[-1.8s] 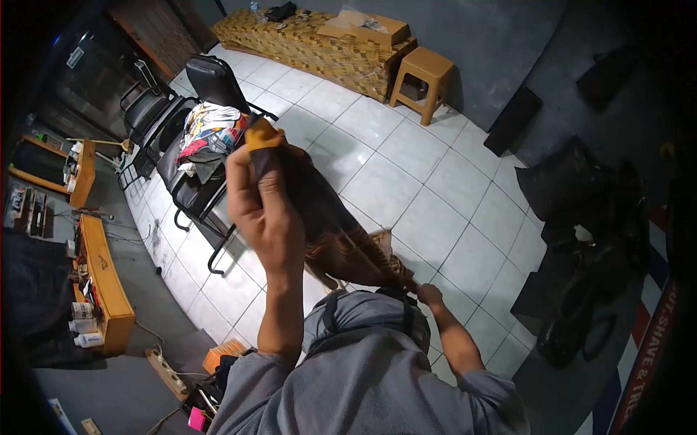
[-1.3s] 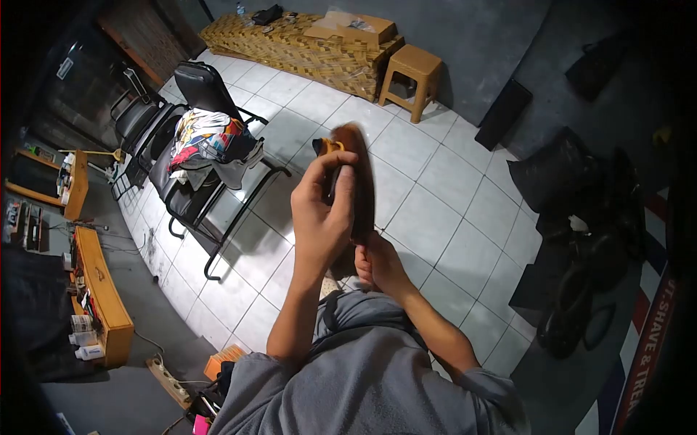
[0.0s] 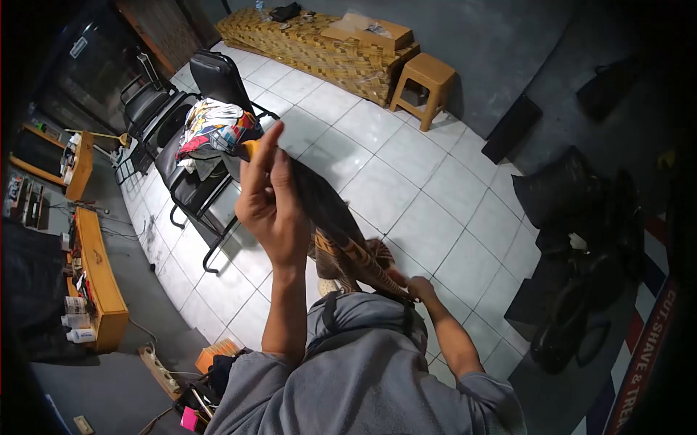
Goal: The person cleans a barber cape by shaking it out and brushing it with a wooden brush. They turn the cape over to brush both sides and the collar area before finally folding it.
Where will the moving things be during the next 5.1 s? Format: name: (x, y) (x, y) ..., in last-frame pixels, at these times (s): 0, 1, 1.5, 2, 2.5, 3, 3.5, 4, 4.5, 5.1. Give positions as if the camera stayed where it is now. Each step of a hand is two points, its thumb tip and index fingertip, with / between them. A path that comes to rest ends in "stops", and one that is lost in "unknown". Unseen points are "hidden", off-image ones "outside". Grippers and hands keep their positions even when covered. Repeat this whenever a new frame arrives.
black and orange patterned barber cape: (332, 223) (354, 227) (347, 207) (374, 200) (341, 204) (364, 174) (359, 215) (373, 228) (391, 230) (398, 215)
wooden brush with reddish bristles: (392, 272) (409, 236) (356, 247) (427, 181) (386, 271) (396, 186) (408, 262) (378, 173) (412, 157) (401, 274)
left hand: (283, 158)/(276, 128) (323, 165)/(309, 134) (320, 155)/(297, 127) (350, 165)/(335, 142) (306, 142)/(281, 121) (380, 171)/(363, 145) (341, 163)/(339, 144) (372, 203)/(362, 203) (380, 196)/(374, 205) (373, 138)/(389, 155)
right hand: (402, 284)/(410, 285) (419, 252)/(419, 264) (374, 268)/(375, 268) (430, 213)/(415, 226) (406, 285)/(407, 285) (381, 239)/(365, 249) (413, 273)/(416, 284) (383, 228)/(384, 213) (423, 198)/(423, 192) (409, 280)/(412, 283)

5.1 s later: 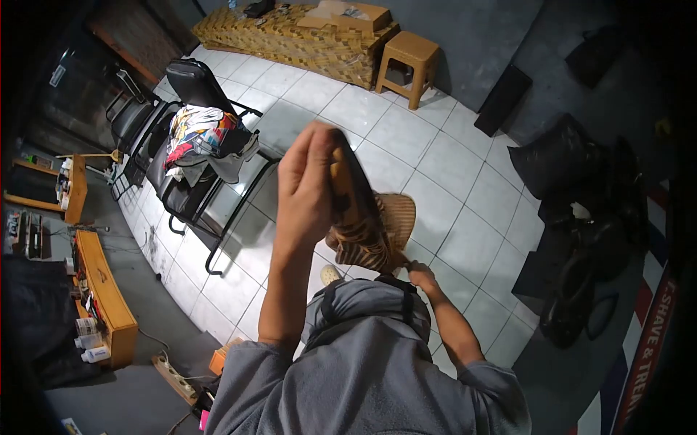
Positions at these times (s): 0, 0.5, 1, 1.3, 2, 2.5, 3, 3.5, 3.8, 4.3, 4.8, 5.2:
black and orange patterned barber cape: (358, 207) (366, 224) (290, 229) (306, 222) (215, 241) (212, 222) (240, 152) (284, 68) (305, 74) (290, 50) (309, 60) (293, 40)
wooden brush with reddish bristles: (397, 259) (399, 176) (401, 259) (358, 172) (370, 237) (294, 249) (336, 164) (358, 185) (378, 155) (339, 159) (368, 97) (344, 157)
left hand: (320, 128)/(343, 143) (366, 154)/(375, 178) (200, 151)/(224, 143) (277, 157)/(297, 161) (147, 187)/(163, 182) (183, 179)/(195, 175) (195, 126)/(209, 118) (209, 52)/(219, 47) (258, 47)/(231, 52) (259, 30)/(264, 23) (288, 46)/(289, 33) (274, 21)/(270, 10)
right hand: (405, 264)/(409, 267) (397, 232)/(378, 218) (408, 265)/(414, 272) (370, 219)/(355, 231) (380, 252)/(387, 258) (299, 258)/(308, 262) (354, 183)/(356, 194) (374, 191)/(384, 196) (393, 161)/(398, 174) (355, 164)/(361, 175) (384, 118)/(378, 127) (354, 162)/(352, 160)

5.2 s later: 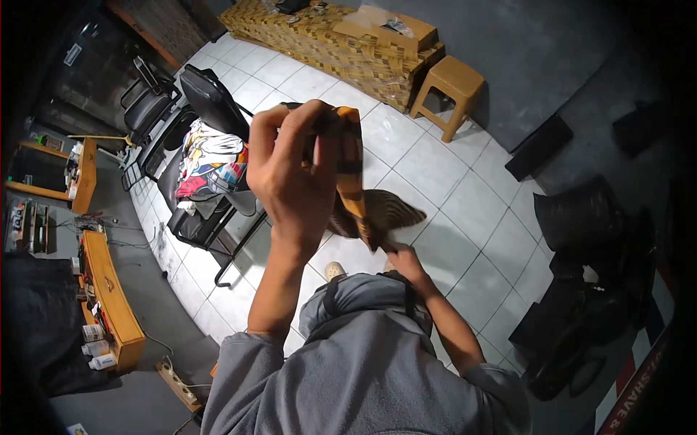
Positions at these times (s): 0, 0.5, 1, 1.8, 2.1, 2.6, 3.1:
black and orange patterned barber cape: (352, 185) (358, 213) (347, 213) (359, 221) (298, 226) (344, 193) (297, 205)
wooden brush with reddish bristles: (377, 237) (418, 190) (371, 241) (378, 211) (394, 257) (373, 175) (399, 266)
left hand: (320, 125)/(315, 107) (330, 139)/(323, 147) (322, 130)/(341, 132) (341, 156)/(362, 163) (177, 177)/(209, 143) (297, 149)/(318, 144) (213, 157)/(182, 144)
right hand: (387, 247)/(385, 242) (423, 226)/(416, 233) (390, 266)/(388, 256) (381, 237)/(373, 242) (418, 277)/(421, 277) (389, 227)/(371, 243) (421, 282)/(421, 283)

